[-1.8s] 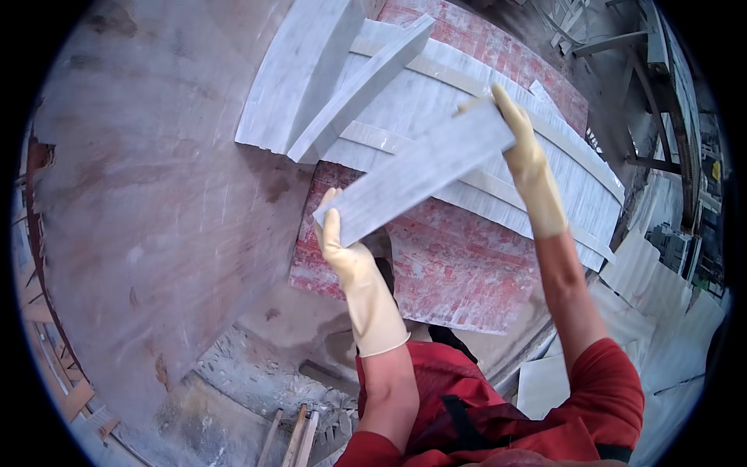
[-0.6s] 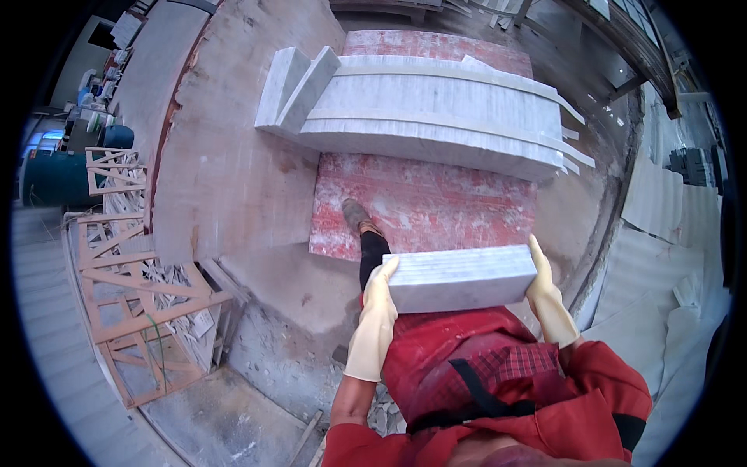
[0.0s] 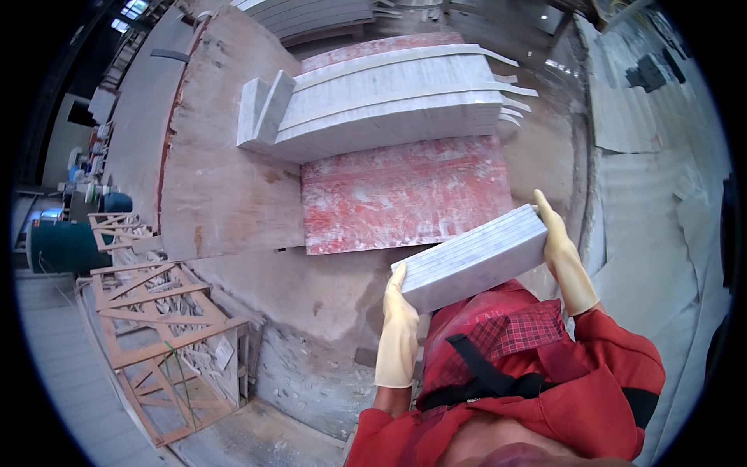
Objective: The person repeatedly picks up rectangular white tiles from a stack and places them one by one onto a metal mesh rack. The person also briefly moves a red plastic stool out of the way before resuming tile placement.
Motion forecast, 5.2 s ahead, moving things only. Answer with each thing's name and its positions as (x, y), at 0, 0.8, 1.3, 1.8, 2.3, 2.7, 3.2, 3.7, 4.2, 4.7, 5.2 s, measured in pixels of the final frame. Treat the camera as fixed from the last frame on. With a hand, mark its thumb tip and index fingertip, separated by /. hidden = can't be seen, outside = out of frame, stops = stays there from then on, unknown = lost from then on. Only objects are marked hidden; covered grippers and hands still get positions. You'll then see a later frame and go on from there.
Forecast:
stack of white marble tiles: (473, 259) (567, 284) (615, 252) (619, 159) (583, 68) (552, 25) outside outside outside outside outside
left hand: (399, 264)/(406, 265) (533, 246)/(525, 250) (587, 211)/(581, 220) (587, 120)/(581, 131) (543, 50)/(543, 60) (516, 27)/(519, 36) (515, 7)/(522, 9) (511, 10)/(520, 13) (516, 23)/(527, 18) (527, 22)/(526, 8) outside/(530, 4)
right hand: (536, 195)/(517, 214) (624, 272)/(605, 273) (656, 257)/(641, 258) (657, 163)/(644, 167) (611, 53)/(603, 63) outside/(553, 10) outside outside outside stops

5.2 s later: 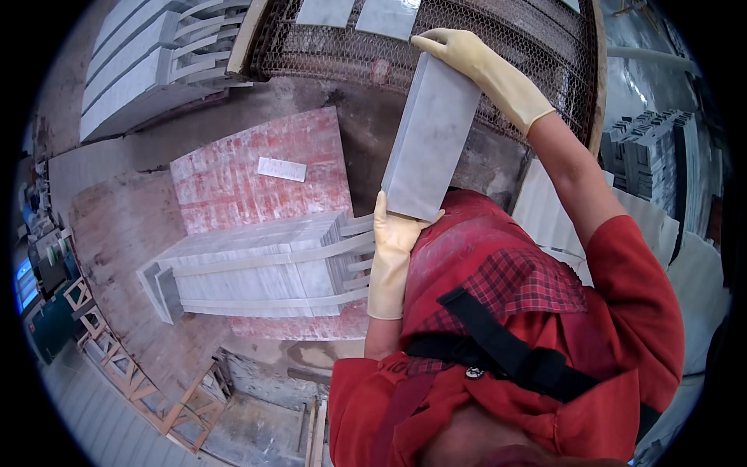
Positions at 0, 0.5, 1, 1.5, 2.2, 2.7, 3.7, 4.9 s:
stack of white marble tiles: (432, 137) (434, 133) (415, 129) (416, 130) (413, 130) (417, 118) (420, 114) (429, 111)
white marble tile: hidden hidden (439, 127) (479, 126) (505, 97) outside outside outside
left hand: (378, 192)/(408, 173) (391, 193)/(408, 171) (392, 187)/(403, 172) (396, 183)/(399, 166) (390, 180)/(389, 166) (388, 179)/(386, 166) (399, 179)/(393, 168) (407, 175)/(403, 158)
right hand: (416, 43)/(423, 38) (447, 24)/(441, 16) (439, 159)/(433, 164) (495, 150)/(487, 148) (531, 113)/(525, 110) (509, 5)/(499, 7) outside/(450, 1) (466, 0)/(459, 3)

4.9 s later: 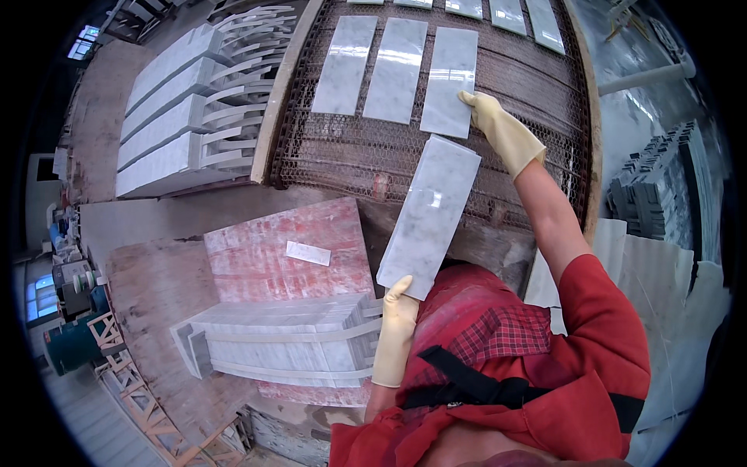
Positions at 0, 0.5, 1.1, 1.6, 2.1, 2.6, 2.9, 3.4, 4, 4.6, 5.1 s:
stack of white marble tiles: (428, 216) (429, 215) (431, 214) (432, 210) (417, 220) (422, 207) (419, 210) (422, 206) (428, 200) (429, 197) (406, 205)
white marble tile: (449, 82) (450, 80) (458, 62) stops
white marble tile: hidden hidden hidden hidden (472, 204) (503, 163) (507, 85) (503, 79) (510, 69) stops
left hand: (409, 278)/(408, 260) (409, 279)/(407, 261) (400, 272)/(410, 254) (379, 261)/(404, 244) (407, 277)/(407, 260) (404, 275)/(402, 262) (399, 273)/(399, 268) (403, 276)/(400, 270) (378, 249)/(400, 235) (379, 245)/(403, 229) (401, 260)/(405, 247)
right hand: (456, 90)/(451, 93) (456, 90)/(458, 95) (484, 82)/(488, 73) (444, 250)/(446, 260) (487, 237)/(480, 231) (518, 189)/(512, 188) (513, 105)/(509, 109) (505, 96)/(503, 101) (522, 135)/(520, 126) (437, 246)/(439, 254) (452, 232)/(443, 234)

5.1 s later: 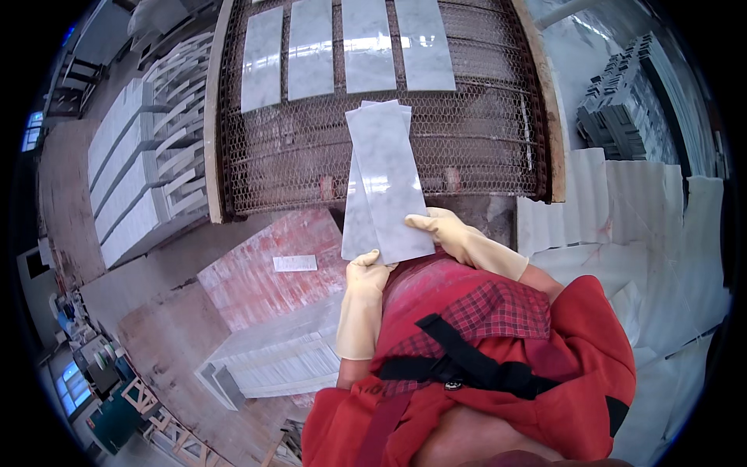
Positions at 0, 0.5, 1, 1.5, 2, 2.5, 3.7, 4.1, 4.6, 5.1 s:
stack of white marble tiles: (362, 198) (375, 181) (372, 179) (368, 179) (372, 170) (378, 165) (363, 176) (361, 176) (357, 174) (360, 164)
white marble tile: (391, 181) (459, 108) (475, 39) (472, 36) (482, 31) stops
white marble tile: hidden hidden hidden hidden hidden hidden (414, 158) (413, 158) (410, 157) (430, 164)
left hand: (371, 254)/(374, 239) (356, 244)/(362, 227) (331, 240)/(354, 223) (328, 239)/(351, 222) (326, 230)/(357, 205) (348, 222)/(369, 207) (350, 227)/(360, 220) (345, 225)/(354, 217) (344, 224)/(345, 212) (347, 224)/(341, 208)
right hand: (408, 218)/(402, 219) (487, 130)/(479, 137) (488, 55)/(486, 65) (487, 53)/(484, 62) (515, 55)/(515, 52) (401, 207)/(401, 211) (451, 172)/(444, 183) (446, 174)/(440, 186) (441, 175)/(437, 188) (468, 180)/(457, 194)

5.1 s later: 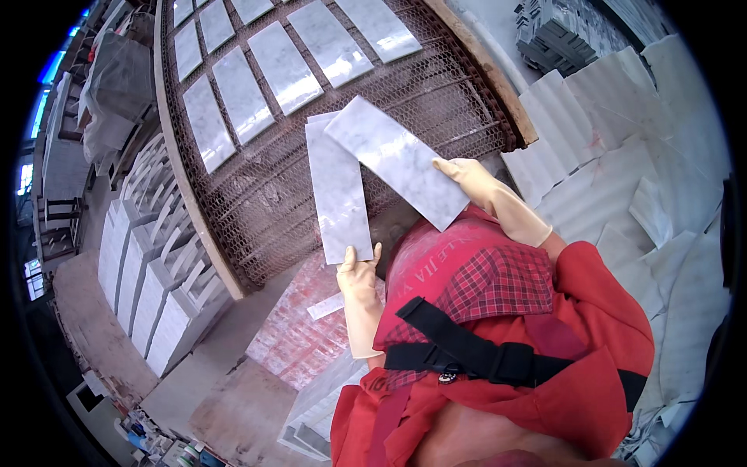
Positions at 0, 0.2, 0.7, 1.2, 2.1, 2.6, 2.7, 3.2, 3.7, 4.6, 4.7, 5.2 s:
stack of white marble tiles: (337, 190) (339, 185) (337, 182) (335, 182) (347, 176) (331, 185) (324, 198) (325, 201) (334, 193) (362, 200) stops
white marble tile: (398, 161) (428, 140) (450, 135) (452, 137) (454, 120) stops
white marble tile: hidden hidden hidden hidden hidden (377, 164) (378, 162) (378, 161) (395, 145) (416, 156) stops
left hand: (349, 249)/(339, 237) (349, 247)/(340, 235) (315, 254)/(329, 231) (311, 252)/(327, 229) (370, 239)/(341, 226) (322, 236)/(327, 226) (311, 247)/(318, 234) (309, 249)/(321, 235) (333, 241)/(339, 225) (372, 241)/(383, 228) (397, 246)/(406, 234) (543, 230)/(534, 223)
right hand: (435, 159)/(433, 176) (463, 149)/(457, 164) (480, 151)/(472, 164) (480, 152)/(473, 169) (370, 213)/(371, 219) (403, 181)/(395, 183) (407, 173)/(402, 176) (412, 169)/(406, 179) (421, 166)/(416, 166) (477, 210)/(469, 191) (499, 218)/(488, 203) (575, 286)/(570, 277)

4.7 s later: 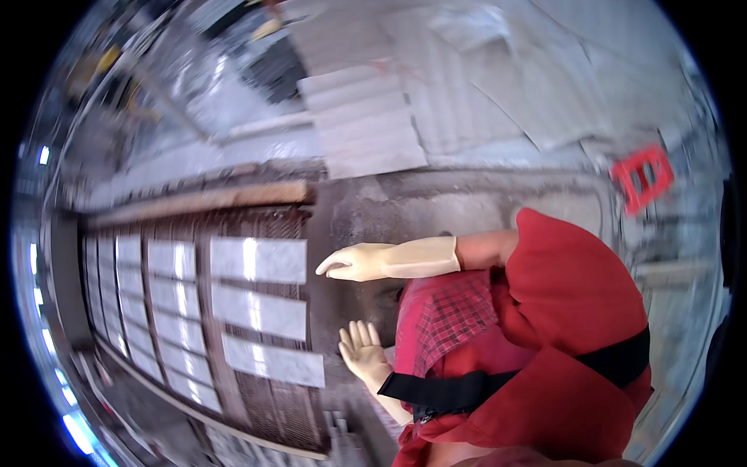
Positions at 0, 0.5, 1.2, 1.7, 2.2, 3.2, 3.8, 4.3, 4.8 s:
red plastic stool: (643, 177) (643, 177) (643, 177) (643, 177) (643, 177) (679, 153) (682, 139) (674, 136) (597, 129)
left hand: (337, 346)/(339, 329) (388, 213)/(389, 209) (549, 101)/(547, 107) (608, 132)/(604, 137) (631, 130)/(627, 136) (643, 180)/(637, 185) (634, 190)/(626, 195) (591, 242)/(582, 246) (572, 267)/(565, 266)
right hand: (333, 274)/(323, 271) (485, 182)/(477, 180) (573, 258)/(567, 264) (596, 257)/(589, 261) (650, 209)/(644, 211) (673, 197)/(668, 195) (672, 177)/(665, 173) (668, 139)/(657, 135) (623, 103)/(608, 104)

